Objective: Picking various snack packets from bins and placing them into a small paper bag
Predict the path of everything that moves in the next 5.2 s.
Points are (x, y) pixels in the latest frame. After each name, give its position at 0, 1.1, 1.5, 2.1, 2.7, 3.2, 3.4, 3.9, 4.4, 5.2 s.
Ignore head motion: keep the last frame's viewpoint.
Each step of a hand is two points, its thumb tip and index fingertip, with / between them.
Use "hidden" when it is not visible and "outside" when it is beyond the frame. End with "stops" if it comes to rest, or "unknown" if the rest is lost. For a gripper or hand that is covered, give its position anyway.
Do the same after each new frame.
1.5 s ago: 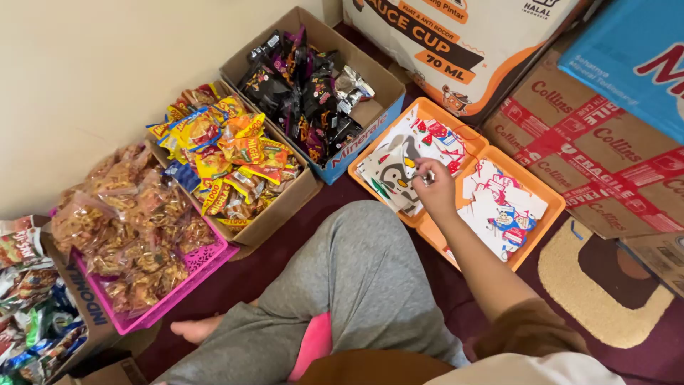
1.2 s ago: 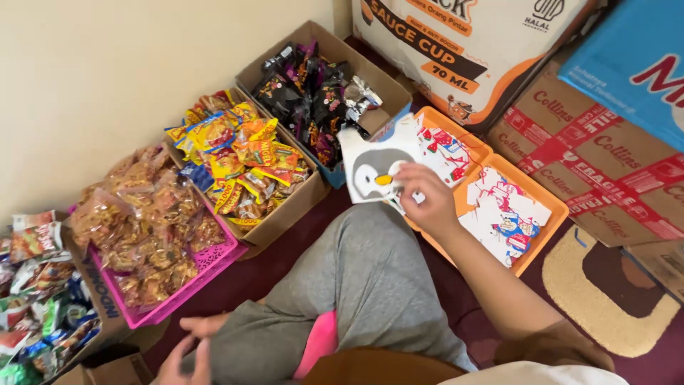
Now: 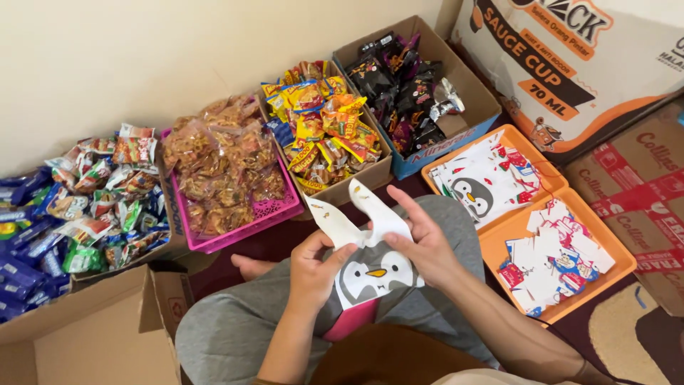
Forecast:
white penguin-print bag: (372, 262) (353, 270) (335, 279) (318, 256) (274, 273) (262, 277) (249, 278) (234, 279) (240, 283) (241, 282)
clear packet of brown snacks: hidden hidden hidden hidden hidden hidden hidden hidden (192, 229) (224, 223)
left hand: (358, 246)/(346, 247) (340, 273)/(333, 275) (323, 289)/(314, 293) (291, 276)/(294, 271) (261, 280)/(233, 268) (240, 278)/(236, 271) (210, 288)/(213, 280) (221, 278)/(204, 272) (204, 284)/(201, 286) (213, 281)/(209, 278)
right hand: (386, 239)/(394, 189) (350, 268)/(336, 229) (351, 247)/(345, 204) (331, 238)/(319, 245) (291, 276)/(273, 272) (286, 271)/(276, 280) (296, 265)/(270, 262) (280, 278)/(261, 271) (262, 228)/(255, 226) (222, 228)/(215, 227)

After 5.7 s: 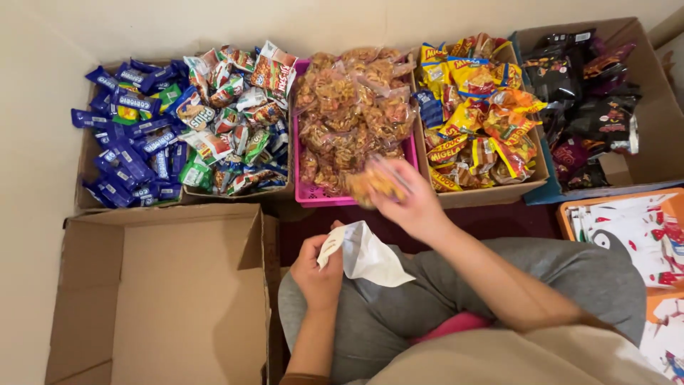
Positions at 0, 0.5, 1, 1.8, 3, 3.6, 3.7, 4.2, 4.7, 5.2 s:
white penguin-print bag: (361, 255) (366, 277) (333, 255) (351, 229) (355, 232) (336, 257) (334, 260) (300, 265) (257, 261) (263, 259)
clear packet of brown snacks: (376, 184) (359, 254) (351, 256) (351, 251) hidden (331, 261) (327, 265) (297, 255) (255, 255) (259, 253)
left hand: (334, 240)/(331, 240) (325, 242)/(331, 255) (327, 252)/(337, 234) (379, 270)/(334, 255) (329, 242)/(322, 221) (269, 247)/(303, 214) (269, 247)/(307, 215) (243, 245)/(276, 211) (219, 248)/(250, 253) (227, 245)/(250, 237)
right hand: (366, 204)/(370, 173) (360, 268)/(363, 239) (370, 270)/(364, 260) (353, 235)/(352, 217) (364, 235)/(357, 216) (347, 261)/(343, 235) (343, 272)/(345, 244) (303, 265)/(291, 260) (269, 171)/(259, 167) (253, 170)/(248, 168)

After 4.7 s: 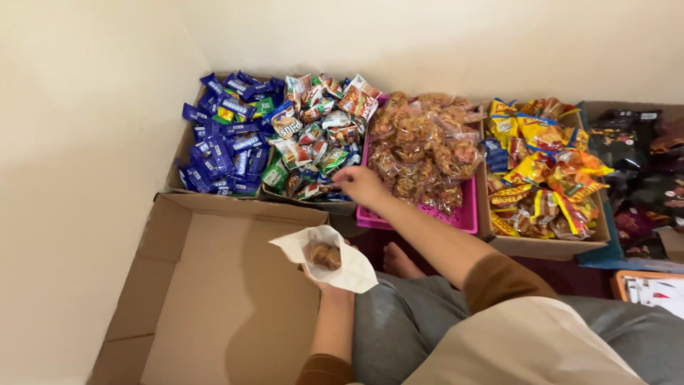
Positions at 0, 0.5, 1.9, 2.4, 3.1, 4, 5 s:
white penguin-print bag: (326, 260) (325, 261) (354, 240) (351, 238) (374, 236) (380, 227) (371, 233)
clear packet of brown snacks: (324, 255) (322, 255) (357, 245) hidden hidden hidden hidden
red, white and green snack packet: hidden (313, 187) (380, 207) hidden hidden (387, 217) (380, 224)
left hand: (295, 241)/(322, 251) (295, 242)/(317, 239) (303, 238)/(320, 219) (310, 236)/(322, 222) (371, 241)/(357, 229) (387, 250)/(387, 247) (369, 237)/(366, 229)
right hand: (339, 183)/(330, 179) (321, 181)/(318, 178) (393, 199)/(393, 186) (362, 242)/(364, 221) (381, 241)/(369, 218) (395, 229)/(387, 214) (394, 225)/(387, 215)

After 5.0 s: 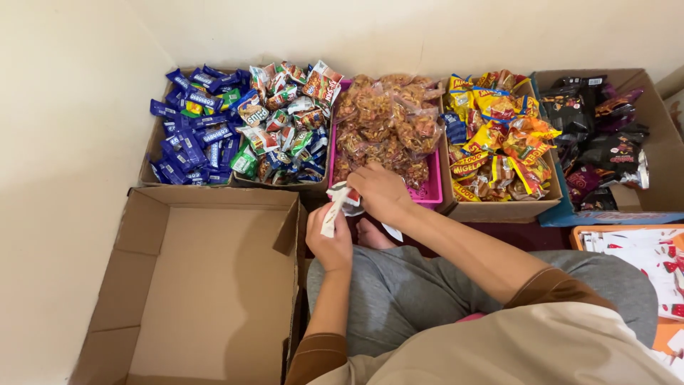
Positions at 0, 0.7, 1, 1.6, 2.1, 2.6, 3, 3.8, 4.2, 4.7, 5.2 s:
white penguin-print bag: (341, 207) (336, 212) (340, 218) (339, 210) (325, 217) (319, 219) (271, 228) (215, 225) (210, 215) (224, 213) (216, 212)
red, white and green snack packet: (349, 199) (347, 205) hidden hidden hidden (322, 211) (274, 217) (215, 222) (207, 216) (215, 210) (215, 209)
left hand: (339, 211)/(334, 203) (323, 212)/(318, 202) (336, 216)/(328, 203) (348, 202)/(296, 194) (331, 206)/(301, 198) (304, 212)/(294, 202) (218, 254)/(190, 232) (197, 230)/(210, 213) (185, 226)/(198, 211) (191, 220)/(203, 206) (192, 222)/(207, 206)
right hand: (364, 199)/(355, 190) (349, 218)/(341, 193) (352, 209)/(345, 197) (348, 199)/(349, 192) (323, 211)/(338, 208) (327, 207)/(330, 194) (282, 205)/(284, 200) (205, 159)/(216, 175) (213, 169)/(210, 155) (203, 170)/(195, 163) (214, 168)/(216, 141)

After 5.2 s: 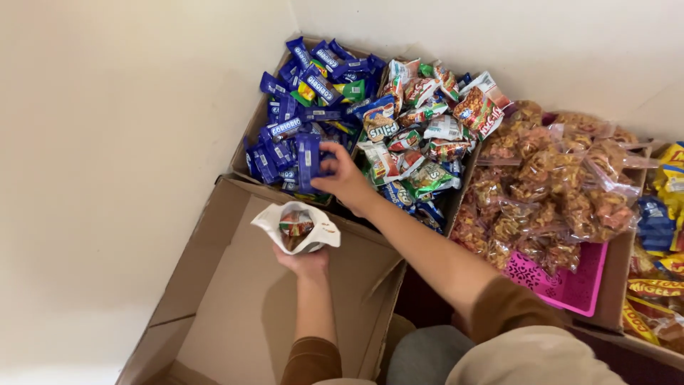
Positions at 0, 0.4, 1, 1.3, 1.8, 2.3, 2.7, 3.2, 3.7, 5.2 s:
white penguin-print bag: (297, 229) (299, 233) (302, 261) (317, 300) outside outside outside outside outside outside
red, white and green snack packet: (296, 226) hidden hidden hidden hidden outside outside outside hidden hidden
dark blue snack packet: (309, 163) (295, 234) (307, 307) (326, 380) outside outside outside outside outside outside
left hand: (270, 237)/(288, 217) (271, 236)/(289, 219) (274, 255)/(295, 233) (296, 300)/(314, 269) outside outside outside outside outside outside
right hand: (311, 184)/(321, 150) (307, 229)/(307, 215) (323, 271)/(313, 253) (339, 323)/(338, 308) outside outside outside outside outside outside

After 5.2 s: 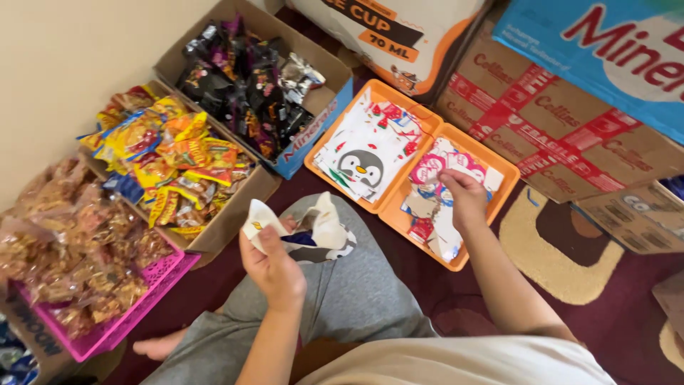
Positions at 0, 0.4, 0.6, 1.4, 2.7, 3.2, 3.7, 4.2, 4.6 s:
white penguin-print bag: (308, 235) (325, 236) (324, 237) (366, 223) (363, 255) (357, 259) (352, 255) (355, 256) (362, 256)
dark blue snack packet: (299, 238) (324, 243) (325, 245) hidden hidden hidden hidden hidden hidden
shiny red twist tie: (441, 173) (400, 175) (400, 195) (392, 236) (375, 243) (378, 249) (367, 239) (373, 236) (372, 234)
left hand: (264, 228)/(278, 228) (295, 227)/(276, 226) (302, 229)/(274, 223) (374, 241)/(368, 255) (359, 240)/(365, 242) (357, 243)/(360, 245) (347, 244)/(352, 243) (351, 242)/(354, 242) (356, 237)/(362, 243)
right hand: (441, 177)/(446, 169) (425, 176)/(437, 171) (411, 198)/(425, 189) (409, 241)/(408, 247) (377, 254)/(373, 233) (382, 252)/(388, 243) (380, 246)/(377, 215) (386, 236)/(386, 209) (387, 233)/(375, 222)

